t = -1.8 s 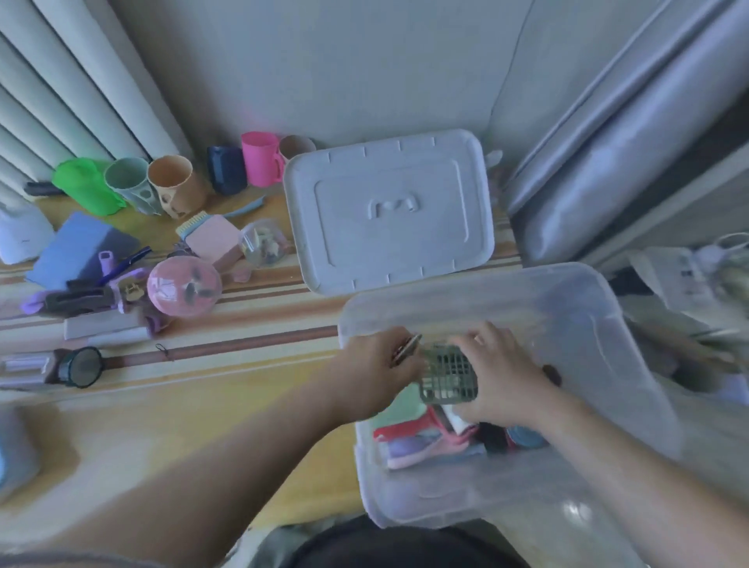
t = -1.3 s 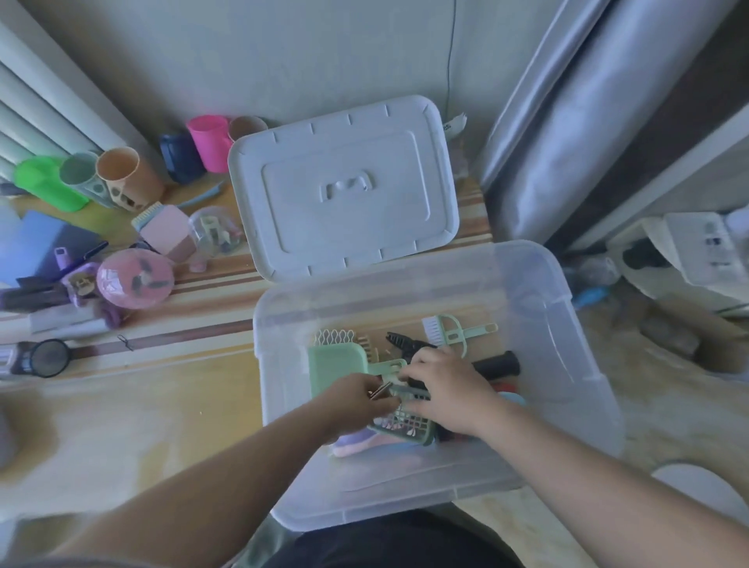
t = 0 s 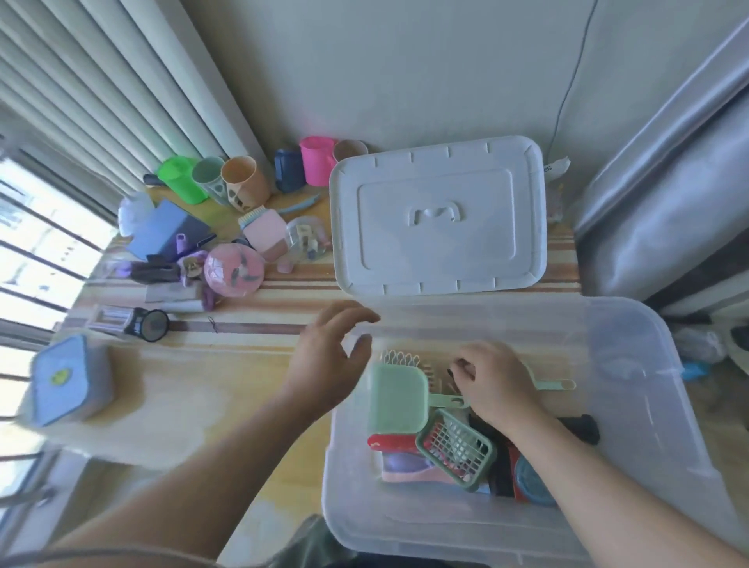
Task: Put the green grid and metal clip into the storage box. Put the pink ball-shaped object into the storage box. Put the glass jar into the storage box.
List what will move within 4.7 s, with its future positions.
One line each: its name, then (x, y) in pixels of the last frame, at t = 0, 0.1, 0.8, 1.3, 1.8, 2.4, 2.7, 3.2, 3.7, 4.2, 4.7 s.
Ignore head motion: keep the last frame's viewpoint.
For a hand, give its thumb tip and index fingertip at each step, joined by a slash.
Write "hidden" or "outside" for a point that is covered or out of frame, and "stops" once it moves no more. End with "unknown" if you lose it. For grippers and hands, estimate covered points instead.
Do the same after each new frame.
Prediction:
round pink chopper: (234, 269) (234, 269) (234, 272) (225, 319) (303, 299) (498, 372) (501, 375) (526, 382) stops
glass jar with dark lid: (129, 322) (129, 322) (129, 322) (129, 322) (129, 322) (129, 322) (129, 322) (129, 322) (129, 322) (175, 333) (234, 343)
left hand: (362, 338)/(373, 320) (301, 325)/(310, 308) (195, 319)/(201, 303) (195, 287)/(208, 271) (230, 267)/(256, 246) (481, 414)/(480, 351) (486, 404)/(491, 354) (385, 312)/(404, 302) (136, 318)/(133, 305) (135, 335)/(138, 313) (191, 317)/(213, 330)
right hand: (458, 366)/(456, 372) (425, 347)/(421, 347) (216, 297)/(218, 245) (192, 345)/(196, 270) (250, 343)/(268, 256) (494, 420)/(523, 356) (493, 414)/(527, 367) (419, 346)/(426, 312) (215, 314)/(207, 291) (185, 325)/(181, 304) (183, 346)/(199, 293)

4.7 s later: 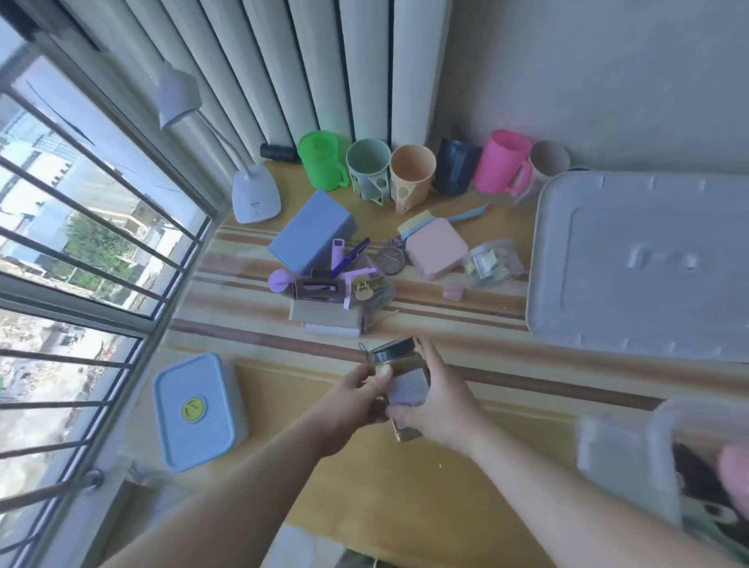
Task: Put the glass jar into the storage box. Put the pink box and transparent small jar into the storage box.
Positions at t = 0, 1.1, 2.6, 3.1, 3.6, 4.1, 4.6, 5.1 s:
glass jar with dark lid: (404, 386) (580, 414) outside stops
thin black hairpin: (364, 350) hidden (692, 505) hidden hidden hidden hidden hidden
pink square box: (437, 247) (437, 247) (437, 247) (437, 247) (447, 247) (443, 288) (500, 339) outside
small transparent round jar: (493, 262) (493, 262) (493, 262) (493, 262) (480, 280) (479, 301) (580, 361) outside
left hand: (395, 369)/(398, 377) (585, 376)/(594, 360) (691, 486)/(719, 474) (486, 344)/(489, 313) (443, 274)/(444, 224) (432, 313)/(452, 258) (529, 389)/(519, 292) outside
right hand: (389, 408)/(407, 339) (645, 450)/(621, 413) (732, 485)/(701, 466) (554, 342)/(543, 299) (506, 295)/(501, 257) (469, 322)/(502, 270) (598, 422)/(626, 325) outside

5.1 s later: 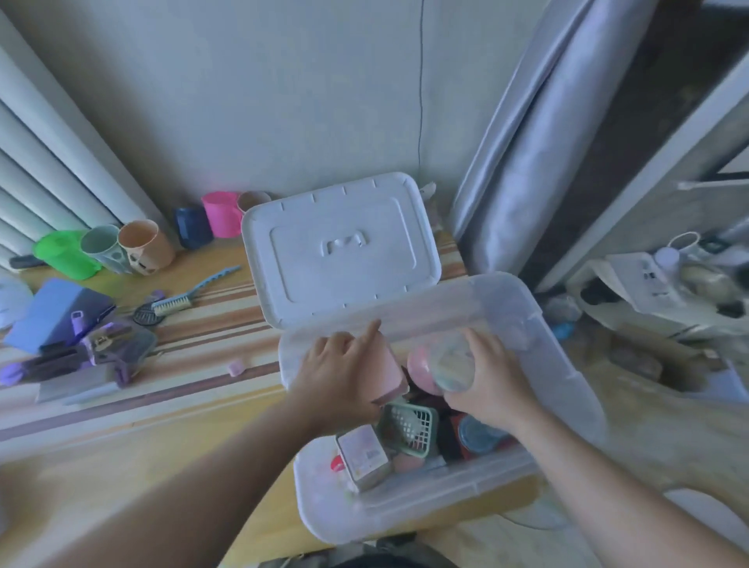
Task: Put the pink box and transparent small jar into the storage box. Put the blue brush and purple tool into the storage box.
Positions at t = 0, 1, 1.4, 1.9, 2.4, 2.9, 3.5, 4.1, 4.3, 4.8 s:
pink square box: (379, 370) (459, 360) (469, 337) (469, 348) stops
small transparent round jar: (452, 363) (472, 389) stops
blue brush: (194, 290) (194, 290) (194, 290) (194, 290) (194, 290) (194, 290) (206, 297) (209, 417) (209, 425) (152, 403)
small purple tool: (157, 296) (157, 296) (157, 296) (157, 296) (157, 296) (157, 296) (197, 313) (208, 425) hidden hidden
left hand: (378, 408)/(373, 316) (463, 398)/(455, 322) (440, 393)/(443, 352) (460, 435)/(466, 390) (292, 325)/(301, 310) (158, 322)/(174, 304) (194, 328)/(195, 318) (198, 466)/(207, 443) (199, 428)/(210, 422) (188, 416)/(204, 412)
right hand: (445, 402)/(458, 342) (461, 370)/(465, 322) (488, 341)/(501, 303) (493, 365)/(488, 339) (339, 339)/(334, 323) (230, 366)/(217, 356) (243, 379)/(234, 378) (238, 433)/(231, 412) (234, 439)/(232, 422) (202, 424)/(200, 405)

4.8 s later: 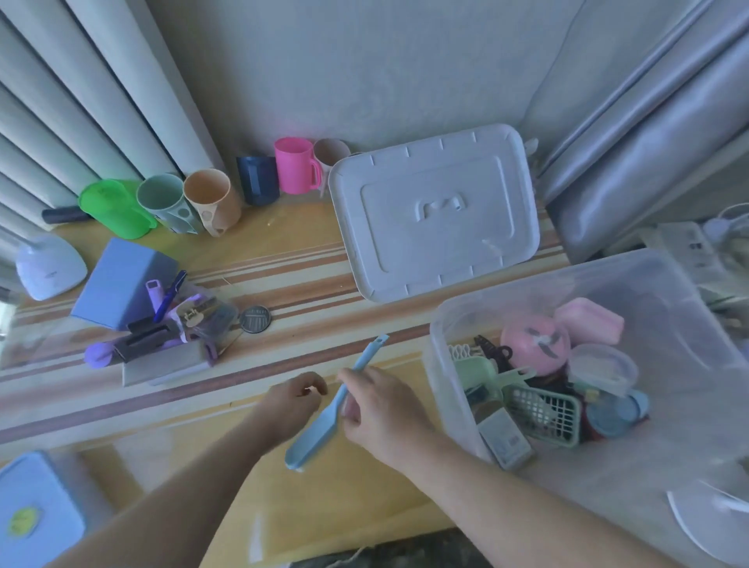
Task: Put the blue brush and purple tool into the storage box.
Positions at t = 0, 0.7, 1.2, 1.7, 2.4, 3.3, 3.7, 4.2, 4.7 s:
blue brush: (336, 404) (514, 333) (508, 328) stops
black round drain strainer: (255, 319) (255, 319) (255, 319) (255, 319) (248, 318) (305, 306) (535, 362) (507, 443) (509, 440)
black rectangular clip: (146, 340) (146, 340) (146, 340) (146, 340) (143, 337) (246, 337) (469, 346) (506, 383) (518, 403)
left hand: (311, 401)/(326, 396) (523, 372)/(537, 335) (475, 381)/(474, 359) (409, 326)/(420, 309) (151, 367)/(134, 331) (254, 351)/(241, 315) (495, 361)/(501, 336) (541, 401)/(535, 386) (544, 420)/(548, 366)
right hand: (347, 415)/(345, 395) (515, 347)/(511, 317) (511, 381)/(495, 355) (489, 333)/(476, 320) (257, 328)/(251, 305) (296, 331)/(286, 289) (538, 397)/(524, 342) (542, 456)/(526, 417) (548, 426)/(526, 395)

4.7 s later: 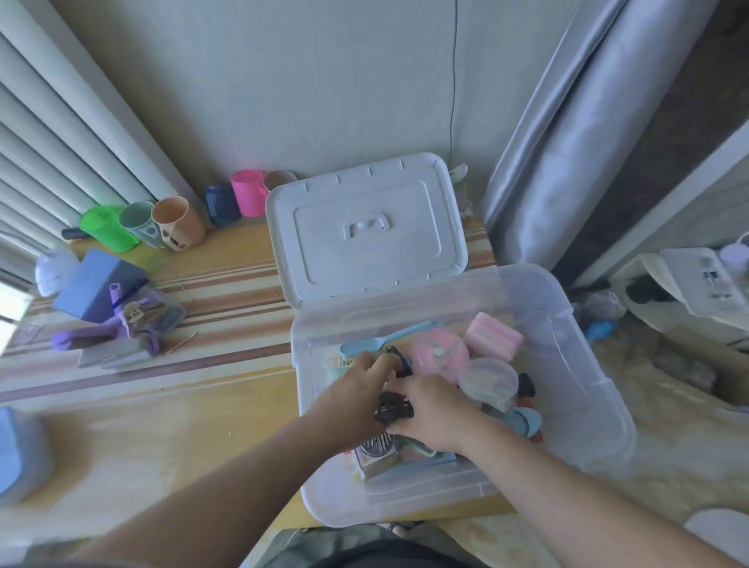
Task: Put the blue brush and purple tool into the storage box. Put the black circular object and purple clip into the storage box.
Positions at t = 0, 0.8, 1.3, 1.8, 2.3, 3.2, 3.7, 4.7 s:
black rectangular clip: (393, 408) (348, 358) stops
purple lint roller: (89, 335) (89, 335) (89, 335) (88, 327) (78, 307) (385, 435) (382, 438) hidden
beige hair claw clip: (137, 314) (137, 314) (137, 314) (151, 314) (168, 314) (439, 407) (410, 356) (394, 355)
left hand: (384, 417)/(396, 367) (296, 369)/(288, 335) (102, 352)/(95, 324) (79, 343)/(83, 327) (85, 318)/(73, 301) (375, 468)/(376, 405) (369, 448)/(372, 417) (112, 363)/(110, 323)
right hand: (385, 423)/(377, 394) (341, 345)/(333, 327) (165, 320)/(158, 306) (142, 319)/(138, 314) (159, 322)/(157, 301) (434, 410)/(432, 394) (410, 351)/(414, 338) (169, 342)/(164, 332)

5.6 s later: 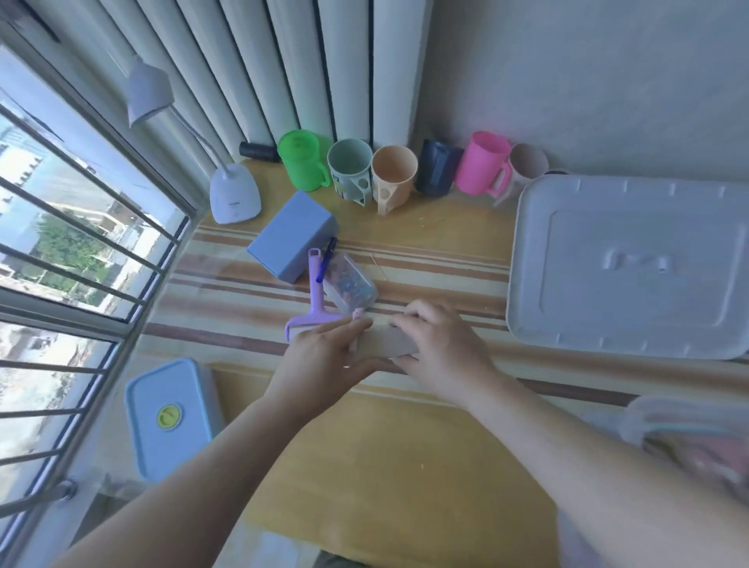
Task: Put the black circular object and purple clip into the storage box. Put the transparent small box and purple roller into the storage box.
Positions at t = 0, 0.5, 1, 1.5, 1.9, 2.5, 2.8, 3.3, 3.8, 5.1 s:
flat transparent box: (380, 342) (732, 496) outside outside outside outside outside hidden hidden hidden
purple lint roller: (317, 312) (317, 312) (317, 312) (317, 312) (317, 312) (317, 312) (317, 312) (317, 312) (321, 312) (341, 381)
thin wooden stick: (368, 334) (368, 334) (368, 334) (368, 334) (368, 334) (368, 334) (368, 334) (368, 334) (368, 334) (394, 307)
small pale pink clip: (357, 314) (661, 454) (711, 510) outside outside outside outside hidden hidden hidden
left hand: (386, 360)/(370, 329) (694, 462)/(683, 459) outside outside outside outside outside (498, 407)/(512, 388) (323, 315)/(307, 292) (348, 356)/(339, 357)
right hand: (394, 360)/(392, 326) outside outside outside outside outside outside (586, 409)/(565, 390) (381, 335)/(367, 327) (415, 316)/(415, 314)

